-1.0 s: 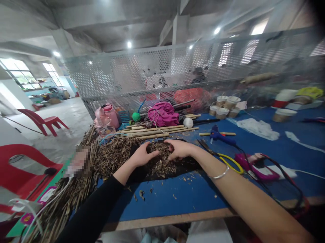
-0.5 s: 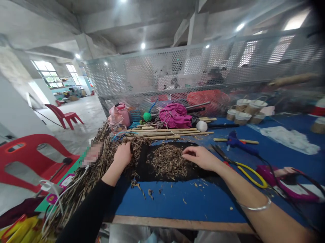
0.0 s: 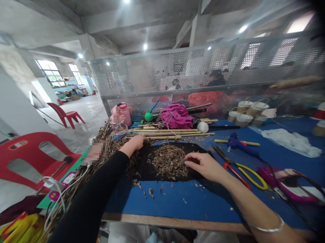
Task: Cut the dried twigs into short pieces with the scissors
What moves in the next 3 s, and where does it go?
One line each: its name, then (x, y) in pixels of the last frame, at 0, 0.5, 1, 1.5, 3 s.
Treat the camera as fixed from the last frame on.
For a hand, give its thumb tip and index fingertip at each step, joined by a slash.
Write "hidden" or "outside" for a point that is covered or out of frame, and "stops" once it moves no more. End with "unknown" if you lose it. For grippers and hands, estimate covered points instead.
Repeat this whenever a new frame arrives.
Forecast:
handful of dried twig bits: hidden (137, 134) (134, 141) (123, 131) (170, 152)
left hand: (142, 143)/(146, 139) (135, 132)/(139, 129) (136, 137)/(137, 136) (125, 128)/(124, 126) (169, 150)/(173, 146)
right hand: (187, 162)/(185, 163) (189, 163)/(188, 164) (199, 164)/(198, 164) (180, 162)/(178, 160) (171, 149)/(169, 150)

